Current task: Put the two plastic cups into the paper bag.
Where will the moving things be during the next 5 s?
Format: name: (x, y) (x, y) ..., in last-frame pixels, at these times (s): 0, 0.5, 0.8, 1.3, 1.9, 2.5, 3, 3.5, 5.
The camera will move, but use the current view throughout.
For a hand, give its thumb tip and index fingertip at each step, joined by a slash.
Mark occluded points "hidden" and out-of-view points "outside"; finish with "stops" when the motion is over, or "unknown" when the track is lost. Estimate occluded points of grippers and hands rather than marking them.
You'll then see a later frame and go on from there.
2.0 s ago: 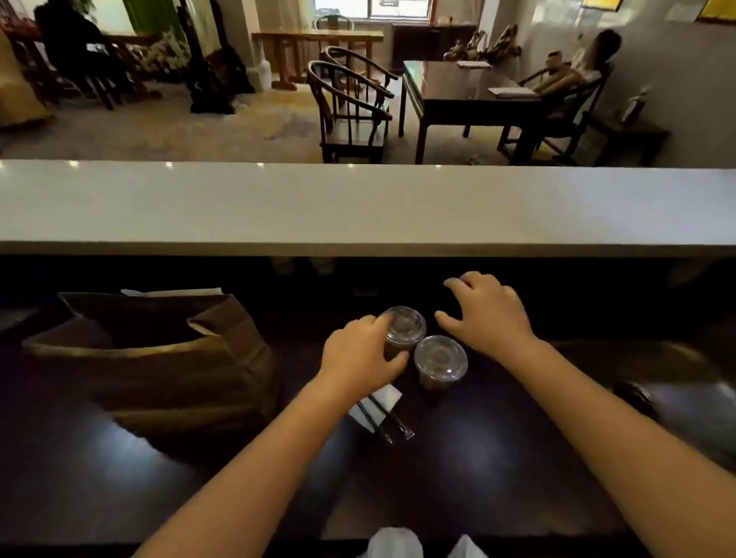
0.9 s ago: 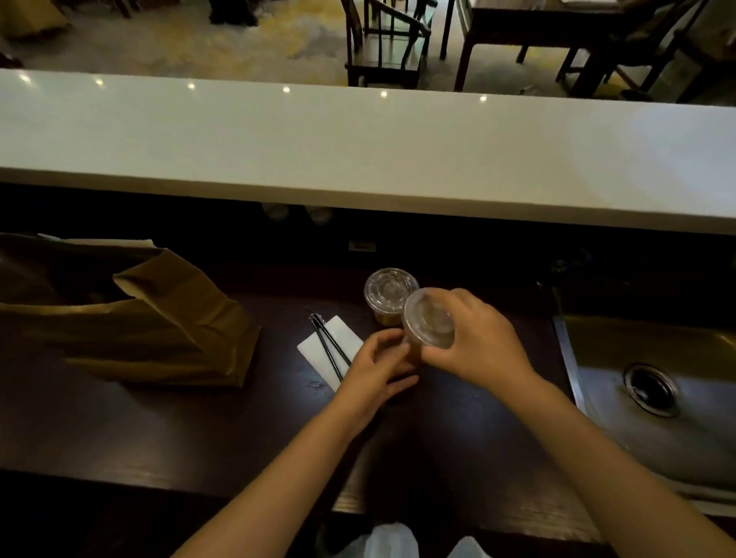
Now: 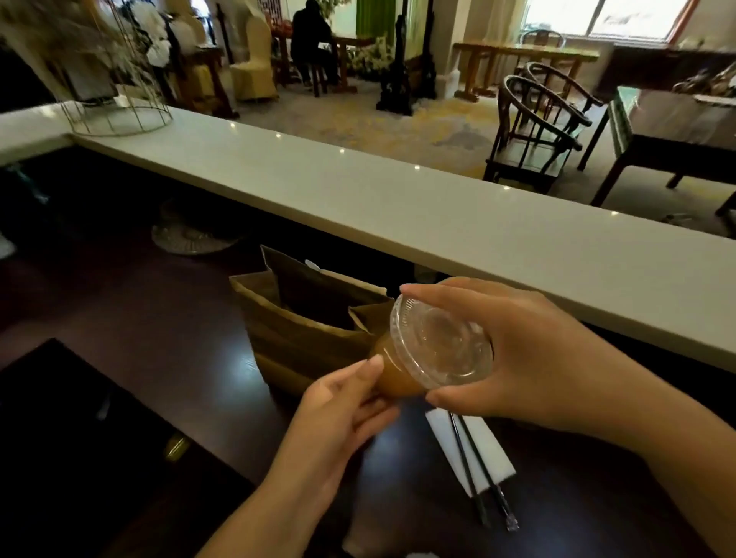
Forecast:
lidded plastic cup of brown drink: (428, 347) (257, 216) (247, 244) (275, 298) (278, 317) (284, 338) (304, 331) stops
left hand: (379, 362)/(400, 353) (231, 239)/(260, 237) (238, 272)/(272, 271) (231, 284)/(249, 290) (222, 289)/(236, 291) (217, 285)/(229, 288) (219, 279)/(232, 278) (237, 273)/(257, 270) (519, 415)/(520, 371)
right hand: (424, 403)/(391, 277) (278, 253)/(291, 173) (259, 282)/(273, 208) (315, 319)/(259, 284) (294, 331)/(265, 303) (293, 350)/(271, 330) (334, 372)/(345, 345) (328, 335)/(329, 332) (525, 411)/(533, 367)

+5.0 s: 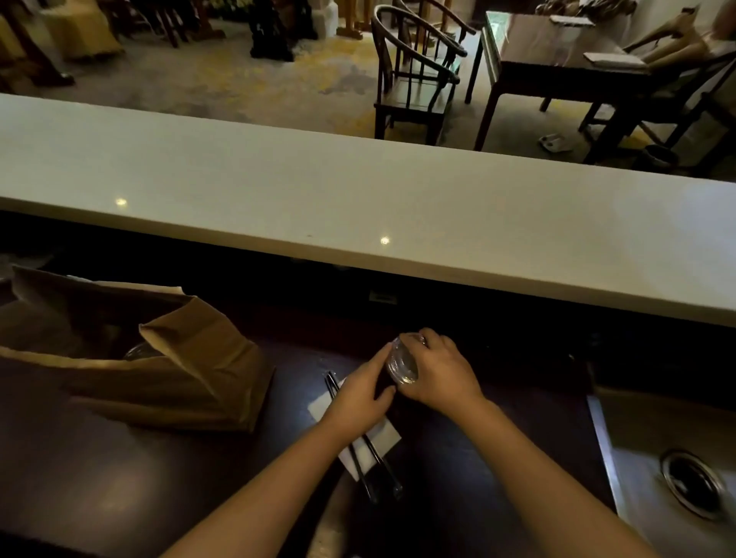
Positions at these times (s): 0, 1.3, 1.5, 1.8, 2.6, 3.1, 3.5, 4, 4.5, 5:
lidded plastic cup of brown drink: (404, 360) (30, 283) outside (16, 302) (21, 344) (170, 368) (196, 364) (209, 369) (211, 365) (219, 365)
brown paper bag: (144, 359) (144, 359) (144, 359) (139, 365) (131, 375) (142, 364) (156, 355) (166, 355) (174, 355) (182, 358)
left hand: (393, 387)/(391, 340) outside outside/(23, 314) outside/(23, 318) outside outside outside/(6, 333) outside/(34, 317) outside/(35, 318) outside/(42, 317)
right hand: (397, 381)/(403, 333) outside outside (24, 343)/outside (13, 383)/outside (169, 388)/(153, 339) (189, 360)/(188, 346) (214, 359)/(195, 348) (198, 364)/(213, 346) (214, 408)/(212, 375)

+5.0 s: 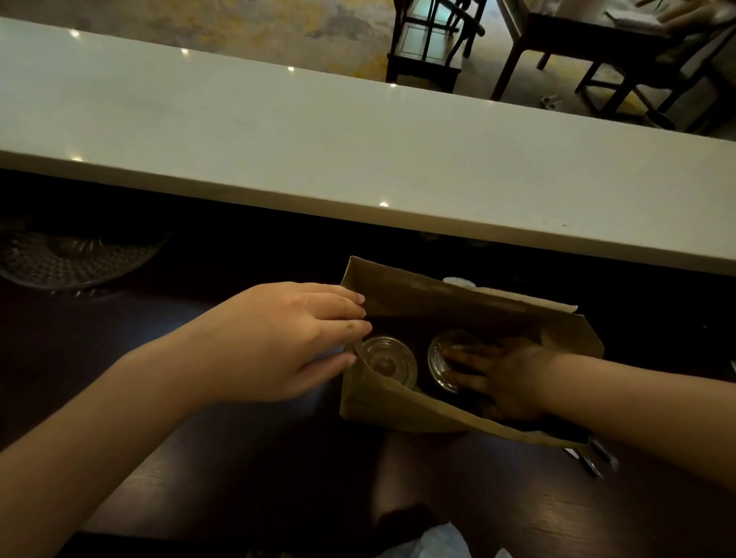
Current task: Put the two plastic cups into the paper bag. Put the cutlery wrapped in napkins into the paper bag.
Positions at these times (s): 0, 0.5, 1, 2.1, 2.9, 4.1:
lidded plastic cup of brown drink: (455, 362) (488, 364) hidden hidden hidden hidden
white napkin with black cutlery sticks: (588, 458) (588, 458) (588, 458) (552, 404) (596, 399) (631, 420)
brown paper bag: (460, 362) (442, 361) stops
left hand: (353, 358)/(370, 334) (376, 330)/(386, 325) (726, 483)/(698, 443) (551, 434)/(550, 431) (590, 399)/(601, 393) (583, 378)/(590, 386)
right hand: (477, 408)/(441, 372) (492, 330)/(500, 338) (689, 416)/(667, 386) (576, 455)/(583, 445) (604, 416)/(614, 421) (649, 452)/(650, 451)

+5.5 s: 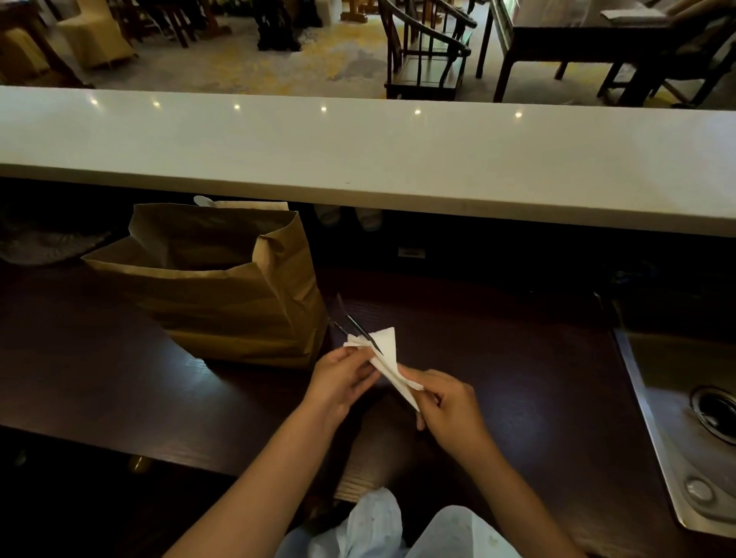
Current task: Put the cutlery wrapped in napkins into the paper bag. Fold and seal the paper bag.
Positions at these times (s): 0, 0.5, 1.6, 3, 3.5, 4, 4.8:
white napkin with black cutlery sticks: (383, 362) (383, 364) (152, 143) (199, 276) (216, 281) (174, 262) hidden
brown paper bag: (224, 285) (224, 285) (224, 285) (194, 278) (188, 275) (173, 273) (228, 288)
left hand: (373, 349)/(376, 347) (385, 359)/(393, 359) (172, 145)/(185, 142) (98, 236)/(116, 221) (106, 234)/(120, 223) (96, 260)/(113, 235) (175, 275)/(162, 237)
right hand: (416, 387)/(394, 364) (398, 391)/(382, 367) (196, 169)/(199, 156) (217, 280)/(213, 277) (241, 286)/(248, 280) (232, 207)/(230, 188) (286, 295)/(294, 274)

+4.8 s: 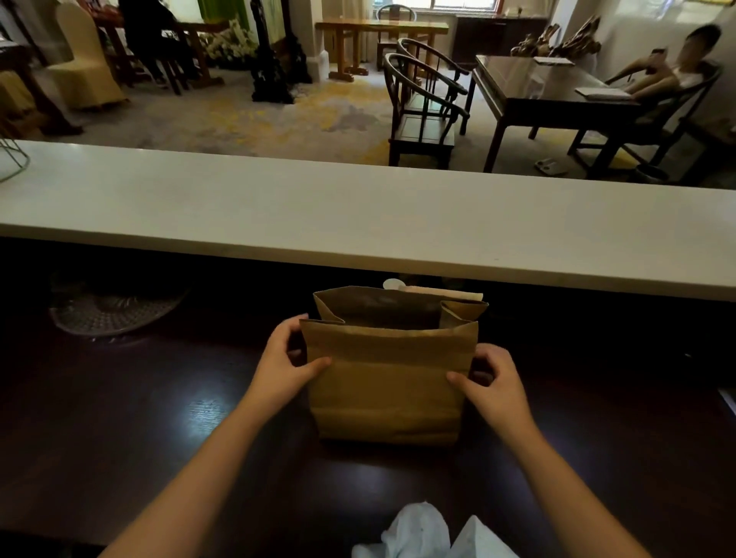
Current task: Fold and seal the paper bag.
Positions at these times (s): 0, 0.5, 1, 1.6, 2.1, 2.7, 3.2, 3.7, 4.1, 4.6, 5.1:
brown paper bag: (391, 370) (393, 382) (417, 393) (419, 404) (421, 417) (424, 411) stops
left hand: (333, 358)/(318, 317) (329, 337)/(338, 330) (346, 340)/(347, 336) (412, 357)/(411, 334) (433, 369)/(436, 366) (365, 370)/(362, 374) (471, 450)/(460, 388) (446, 464)/(432, 394) (430, 458)/(404, 394) (426, 447)/(402, 397) (430, 432)/(379, 400)
right hand: (447, 375)/(459, 354) (455, 348)/(451, 340) (484, 346)/(482, 343) (476, 365)/(478, 360) (479, 374)/(469, 374) (475, 396)/(479, 381) (475, 389)/(471, 391) (453, 437)/(460, 394) (477, 419)/(473, 408) (480, 389)/(473, 378) (478, 402)/(477, 396)

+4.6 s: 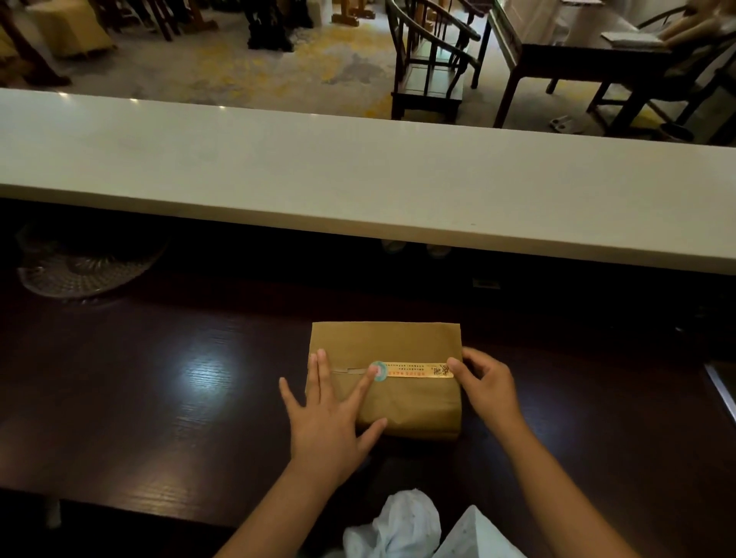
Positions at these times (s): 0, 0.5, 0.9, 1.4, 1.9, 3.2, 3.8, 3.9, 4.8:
brown paper bag: (385, 379) (385, 379) (376, 374) (363, 360) (328, 376) (311, 356) (339, 317) (340, 300) (404, 74)
left hand: (386, 417)/(368, 367) (391, 403)/(346, 369) (448, 435)/(391, 372) (416, 378)/(381, 343) (295, 378)/(305, 370) (244, 349)/(244, 341) (259, 274)/(265, 268) (259, 250)/(265, 246) outside
right hand: (449, 361)/(443, 349) (444, 374)/(443, 369) (433, 386)/(435, 383) (376, 392)/(378, 380) (336, 403)/(311, 370) (360, 330)/(362, 315) (419, 283)/(421, 277) (427, 262)/(429, 257) (518, 5)/outside

